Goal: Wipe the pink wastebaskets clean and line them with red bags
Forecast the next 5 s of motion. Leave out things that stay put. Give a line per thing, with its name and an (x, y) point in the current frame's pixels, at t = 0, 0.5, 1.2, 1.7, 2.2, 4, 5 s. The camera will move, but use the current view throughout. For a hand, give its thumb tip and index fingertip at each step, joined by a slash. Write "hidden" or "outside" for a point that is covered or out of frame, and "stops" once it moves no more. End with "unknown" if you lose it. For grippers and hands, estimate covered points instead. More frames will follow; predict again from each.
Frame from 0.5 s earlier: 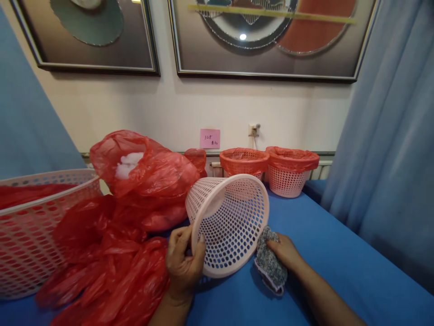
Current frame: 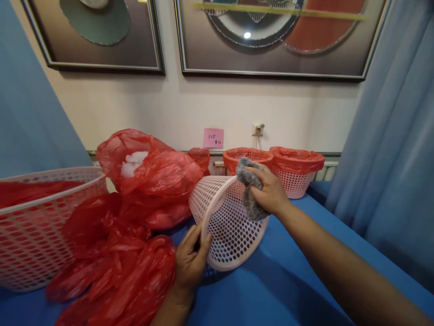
pink perforated wastebasket: (227, 218) (234, 215) (234, 215) (236, 214) (238, 214) stops
grey cleaning cloth: (251, 188) (254, 208) (257, 233) (263, 232) (246, 264) (260, 229) (261, 229)
left hand: (209, 234)/(210, 220) (210, 235)/(208, 220) (213, 234)/(209, 218) (214, 234)/(211, 220) (211, 233)/(207, 220) (216, 239)/(215, 242) (233, 253)/(233, 269)

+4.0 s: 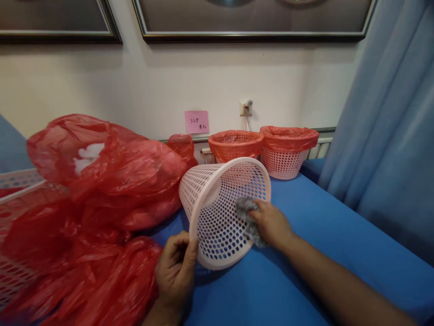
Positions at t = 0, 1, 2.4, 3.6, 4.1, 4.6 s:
pink perforated wastebasket: (224, 208) (223, 207) (226, 204) (231, 201) (239, 208) (239, 210)
grey cleaning cloth: (250, 218) (251, 219) (250, 235) (239, 241) (266, 195) hidden
left hand: (195, 242)/(194, 245) (216, 255)/(216, 273) (224, 259)/(227, 271) (239, 261)/(245, 264) (217, 251)/(220, 264) (204, 246)/(207, 256)
right hand: (256, 222)/(244, 216) (255, 222)/(244, 220) (255, 229)/(244, 223) (252, 272)/(229, 239) (273, 210)/(261, 200) unknown

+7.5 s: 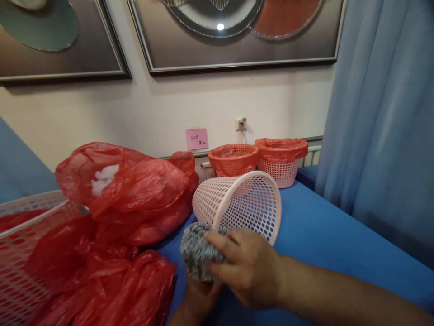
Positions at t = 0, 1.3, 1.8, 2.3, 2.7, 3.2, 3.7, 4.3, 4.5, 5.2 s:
pink perforated wastebasket: hidden (229, 215) (227, 208) (228, 217) (224, 217) (231, 221) (237, 220) (239, 222) (244, 221) (237, 215)
grey cleaning cloth: (202, 251) (256, 279) (228, 224) (244, 268) (257, 219) (239, 210) (228, 246) (260, 211) (256, 202) (254, 214)
right hand: (218, 274)/(204, 265) (263, 281)/(251, 265) (232, 249)/(219, 220) (258, 282)/(252, 283) (265, 230)/(257, 230) (242, 198)/(238, 189) (236, 255)/(226, 245) (265, 213)/(260, 204) (261, 189)/(259, 183) (256, 221)/(252, 212)

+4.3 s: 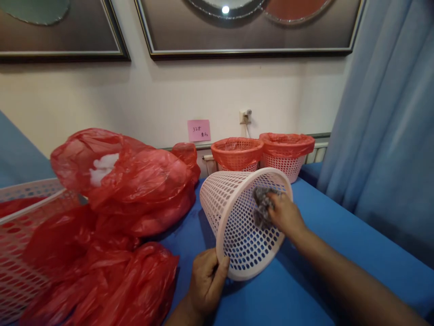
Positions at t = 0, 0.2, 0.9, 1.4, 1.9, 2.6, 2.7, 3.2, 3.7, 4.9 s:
pink perforated wastebasket: (244, 217) (249, 216) (242, 210) (244, 211) (242, 210) (242, 211) (243, 210) (239, 211) (235, 210) hidden
grey cleaning cloth: (264, 206) (262, 197) (257, 209) (253, 219) (237, 247) (253, 229) (240, 242) (283, 187) (254, 182) (204, 235)
left hand: (227, 256)/(224, 278) (230, 258)/(227, 279) (232, 254)/(229, 274) (231, 252)/(230, 271) (230, 257)/(232, 272) (231, 254)/(231, 272) (230, 254)/(230, 270) (228, 253)/(226, 272) (227, 251)/(226, 270) unknown
right hand: (269, 208)/(263, 199) (267, 184)/(265, 178) (259, 216)/(255, 207) (254, 235)/(252, 222) (230, 248)/(224, 229) (265, 244)/(251, 230) (251, 260)/(236, 242) (285, 178)/(285, 173) (255, 196)/(245, 194) (217, 263)/(206, 264)

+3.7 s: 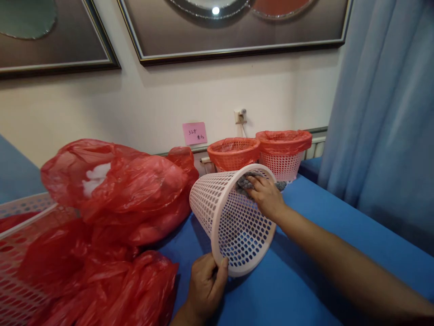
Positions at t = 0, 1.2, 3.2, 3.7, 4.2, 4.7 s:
pink perforated wastebasket: (233, 214) hidden (240, 216) stops
grey cleaning cloth: (252, 183) (200, 243) (244, 268) (278, 201) (255, 233) (269, 244)
right hand: (254, 197)/(244, 196) (215, 271)/(204, 274) (238, 281)/(230, 273) (287, 203)/(287, 193) (273, 261)/(259, 250) (260, 230)/(252, 225)

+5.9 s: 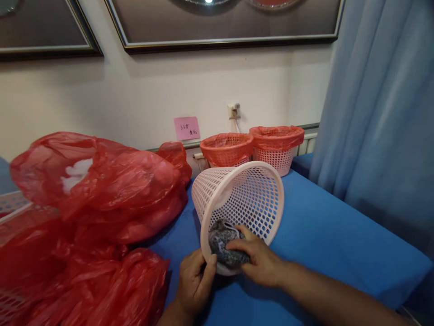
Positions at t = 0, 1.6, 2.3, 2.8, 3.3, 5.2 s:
pink perforated wastebasket: (236, 211) (237, 212) (236, 214) (231, 213) (236, 215) (209, 196)
grey cleaning cloth: (227, 244) (234, 247) (247, 238) (231, 193) hidden (288, 220)
left hand: (214, 255)/(217, 268) (214, 258)/(217, 277) (212, 255)/(215, 273) (213, 258)/(217, 274) (219, 263)/(215, 281) (156, 204)/(159, 227)
right hand: (243, 272)/(222, 253) (243, 269)/(225, 252) (262, 251)/(244, 242) (245, 215)/(226, 194) unknown

